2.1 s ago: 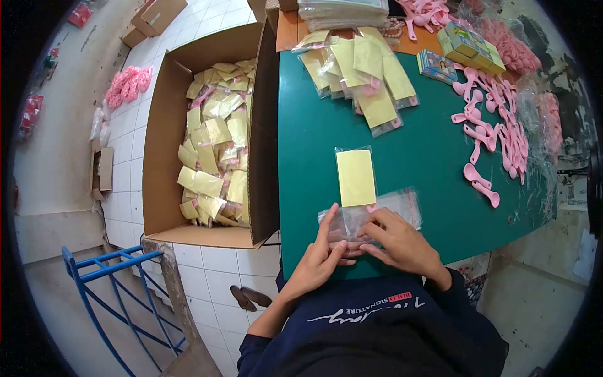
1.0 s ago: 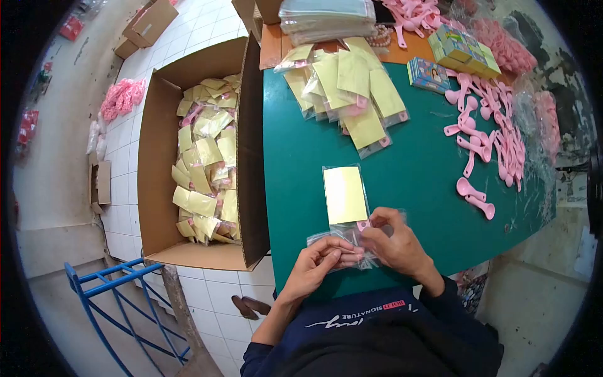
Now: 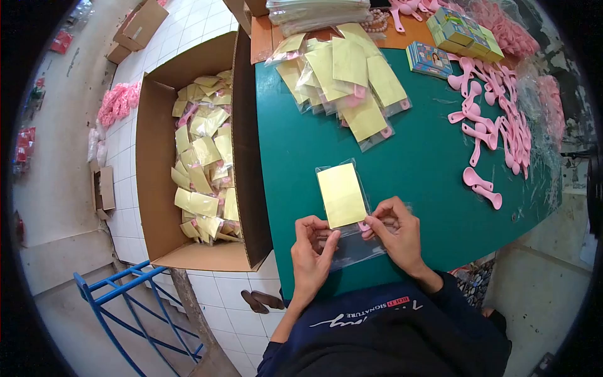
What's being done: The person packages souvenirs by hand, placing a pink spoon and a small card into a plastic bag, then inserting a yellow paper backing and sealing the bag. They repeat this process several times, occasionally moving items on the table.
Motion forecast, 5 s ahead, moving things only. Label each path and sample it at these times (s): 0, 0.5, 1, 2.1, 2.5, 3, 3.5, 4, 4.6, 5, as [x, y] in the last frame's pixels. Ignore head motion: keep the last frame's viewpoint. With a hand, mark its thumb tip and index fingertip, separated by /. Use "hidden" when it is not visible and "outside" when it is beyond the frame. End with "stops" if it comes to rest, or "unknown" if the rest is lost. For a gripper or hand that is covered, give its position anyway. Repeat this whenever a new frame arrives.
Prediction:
clear packet with yellow card and pink spoon: [342, 198] [336, 93] [341, 80] stops
pink plastic spoon: [488, 195] [488, 195] [486, 204] [396, 225] [422, 205] [399, 229] [379, 257] [355, 236] [355, 219] [379, 229]
clear plastic bag: hidden hidden [377, 236] [370, 229] [369, 229] [382, 225] [387, 246] [369, 217] [366, 207] [381, 218]
picture card with yellow back: hidden hidden hidden hidden hidden hidden [429, 57] [432, 73] [407, 189] [387, 212]
left hand: [336, 231]/[328, 229] [334, 175]/[318, 147] [377, 224]/[379, 212] [361, 224]/[362, 202] [372, 232]/[373, 205] [377, 231]/[378, 225] [375, 248]/[391, 245] [358, 201]/[375, 202] [359, 192]/[368, 195] [388, 214]/[387, 175]
right hand: [369, 219]/[370, 213] [412, 184]/[420, 144] [486, 209]/[488, 200] [407, 230]/[398, 219] [428, 195]/[449, 162] [416, 217]/[424, 194] [442, 55]/[450, 56] [449, 75]/[450, 66] [441, 187]/[436, 172] [404, 215]/[402, 203]

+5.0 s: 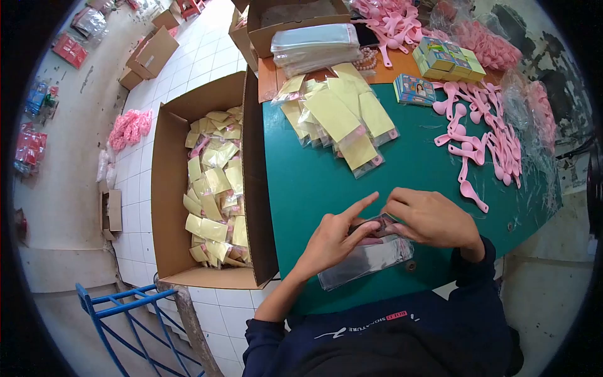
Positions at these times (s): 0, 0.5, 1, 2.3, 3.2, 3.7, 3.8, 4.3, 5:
pink plastic spoon: [369, 240] [366, 220] hidden [353, 234] [363, 239] [361, 239] [362, 240] [325, 171] [325, 171]
clear plastic bag: [371, 231] [372, 209] [347, 202] [339, 217] [345, 218] [344, 218] [344, 220] [304, 161] [304, 161]
picture card with yellow back: [376, 225] [377, 203] [344, 194] [337, 208] [343, 215] [342, 214] [342, 217] [301, 157] [301, 157]
pink plastic spoon: [473, 195] [473, 195] [473, 195] [473, 195] [473, 195] [473, 195] [473, 195] [470, 193] [428, 219]
left hand: [377, 227]/[375, 195] [342, 230]/[338, 186] [340, 231]/[322, 203] [336, 249]/[345, 239] [346, 250]/[338, 250] [341, 249]/[334, 237] [341, 249]/[332, 229] [373, 242]/[372, 224] [369, 236]/[365, 227]
right hand: [390, 226]/[388, 217] [397, 209]/[400, 202] [370, 244]/[361, 219] [503, 132]/[504, 125] [369, 235]/[372, 234] [366, 231]/[365, 218] [367, 233]/[364, 215] [478, 200]/[479, 187] [437, 217]/[447, 198]

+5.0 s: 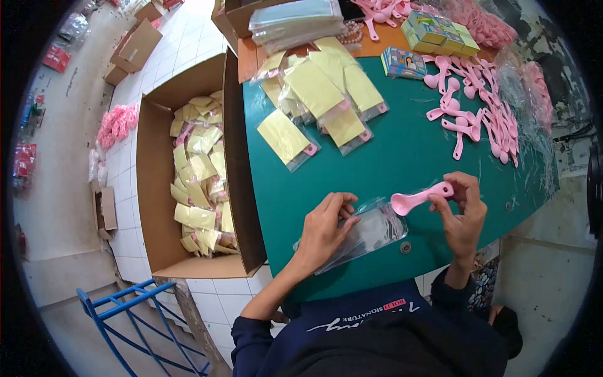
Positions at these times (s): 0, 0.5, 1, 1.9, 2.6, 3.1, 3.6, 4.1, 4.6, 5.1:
pink plastic spoon: [422, 197] [406, 197] [387, 208] [338, 224] [324, 228] [341, 219] [365, 239] [364, 232] [357, 231] [352, 229]
clear plastic bag: [363, 229] [350, 221] [356, 226] [339, 213] [333, 204] [354, 209] [365, 230] [372, 221] [333, 212] [333, 213]
picture card with yellow back: hidden hidden hidden hidden [411, 61] [387, 188] [366, 220] [361, 216] [330, 203] [330, 203]
left hand: [359, 217]/[354, 207] [350, 218]/[335, 201] [358, 227]/[346, 193] [333, 197]/[353, 193] [318, 201]/[340, 199] [345, 199]/[355, 201] [358, 230]/[351, 177] [338, 233]/[323, 187] [336, 247]/[320, 217] [327, 261]/[313, 230]
right hand: [432, 195]/[443, 175] [423, 189]/[432, 175] [403, 199]/[414, 180] [393, 246]/[339, 202] [425, 59]/[433, 53] [412, 184]/[406, 164] [384, 216]/[393, 207] [386, 214]/[392, 210] [365, 252]/[355, 232] [347, 269]/[345, 258]

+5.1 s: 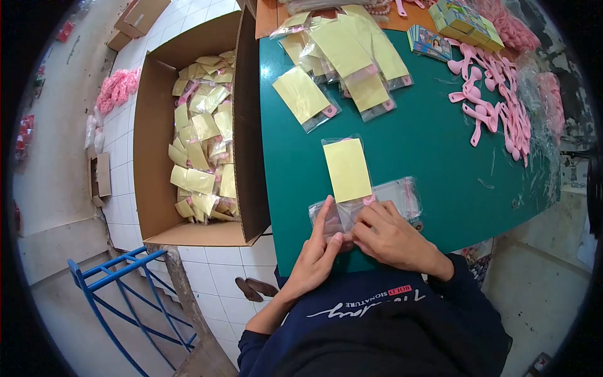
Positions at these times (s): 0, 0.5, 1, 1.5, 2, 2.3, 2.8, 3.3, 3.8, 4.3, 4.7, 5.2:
pink plastic spoon: [368, 201] [392, 197] [370, 195] [372, 193] [380, 198] [379, 199] [374, 197] hidden hidden hidden hidden hidden
clear plastic bag: [350, 181] [367, 185] [354, 175] [355, 173] [358, 171] [353, 172] [348, 173] [329, 69] hidden hidden hidden hidden
picture card with yellow back: [348, 170] [361, 175] [349, 162] [352, 160] [356, 166] [351, 167] [347, 168] [327, 63] hidden hidden hidden hidden
pile of yellow packets: [345, 57] [345, 57] [345, 57] [345, 57] [345, 57] [345, 57] [345, 57] [338, 59] [330, 60] [275, 44] [201, 85] [201, 85]
left hand: [339, 233]/[326, 198] [350, 218]/[355, 189] [347, 209]/[354, 190] [344, 220]/[357, 215] [355, 219]/[348, 211] [352, 213]/[344, 206] [346, 212]/[337, 182] [326, 47]/[285, 24] [317, 28]/[295, 21] [228, 2]/[210, 2] [135, 82]/[140, 77] [173, 172]/[168, 160]
right hand: [360, 244]/[360, 231] [402, 247]/[403, 235] [396, 258]/[394, 246] [386, 215]/[386, 193] [384, 203]/[387, 199] [382, 188]/[384, 187] [376, 191]/[373, 169] [343, 56]/[382, 25] [332, 35]/[344, 14] [248, 7]/outside [193, 19]/outside [461, 52]/[461, 45]

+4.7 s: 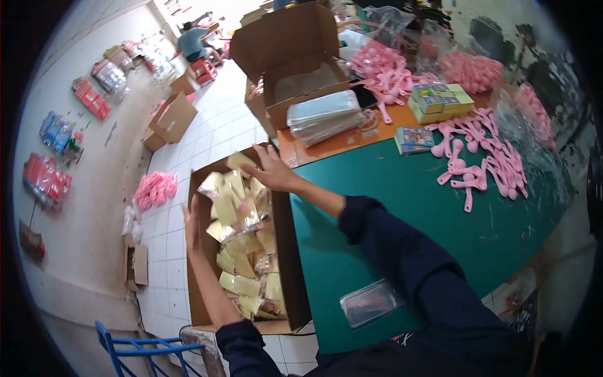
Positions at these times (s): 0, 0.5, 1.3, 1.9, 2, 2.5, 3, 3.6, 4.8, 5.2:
bunch of pink plastic spoons: [481, 156] [482, 155] [476, 178] [472, 177] [471, 175] [473, 180] [476, 176] stops
pink plastic spoon: hidden hidden hidden hidden hidden hidden hidden hidden [439, 247] [426, 263]
left hand: [193, 202]/[193, 196] [229, 276]/[224, 266] [229, 314]/[221, 309] [242, 294]/[235, 286] [242, 293]/[234, 285] [239, 296]/[231, 284] [229, 308]/[224, 299] [332, 281]/[334, 273] [395, 273]/[391, 265] [386, 300]/[384, 291]
right hand: [240, 166]/[255, 143] [440, 133]/[439, 125] [477, 122]/[475, 114] [475, 152]/[466, 142] [458, 146]/[450, 135] [472, 161]/[461, 153] [528, 133]/[522, 135] [507, 195]/[505, 186] [455, 237]/[457, 226] [440, 253]/[441, 242]

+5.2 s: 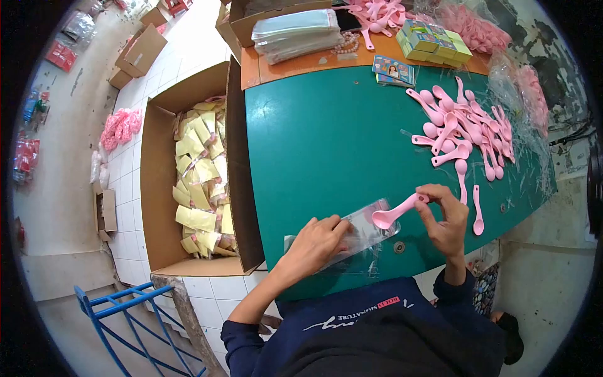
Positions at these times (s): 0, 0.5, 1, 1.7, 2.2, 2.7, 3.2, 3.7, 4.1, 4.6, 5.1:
pink plastic spoon: [399, 210] [389, 219] [400, 189] [360, 190] [301, 216] [307, 199] [326, 204] [333, 190] [339, 192] [336, 172] hidden
clear plastic bag: [351, 233] [354, 234] [343, 210] [349, 192] [312, 189] [314, 187] [340, 190] [344, 180] [348, 177] [327, 157] [321, 169]
picture card with yellow back: [393, 69] [393, 69] [393, 69] [393, 69] [394, 68] [371, 138] [362, 182] [344, 178] [339, 175] [323, 141] [322, 157]
left hand: [348, 246]/[346, 234] [343, 229]/[349, 218] [347, 214]/[339, 192] [338, 190]/[352, 184] [282, 171]/[313, 168] [307, 164]/[327, 167] [339, 175]/[351, 168] [316, 197]/[305, 146] [305, 195]/[293, 153] [309, 195]/[296, 170] [313, 210]/[299, 178]
right hand: [417, 201]/[421, 188] [404, 210]/[407, 198] [430, 186]/[438, 172] [381, 184]/[384, 167] [402, 74]/[410, 65] [397, 116]/[394, 107] [383, 169]/[381, 155] [359, 176]/[375, 166] [355, 163]/[358, 161] [344, 187]/[336, 163] [324, 221]/[327, 210]

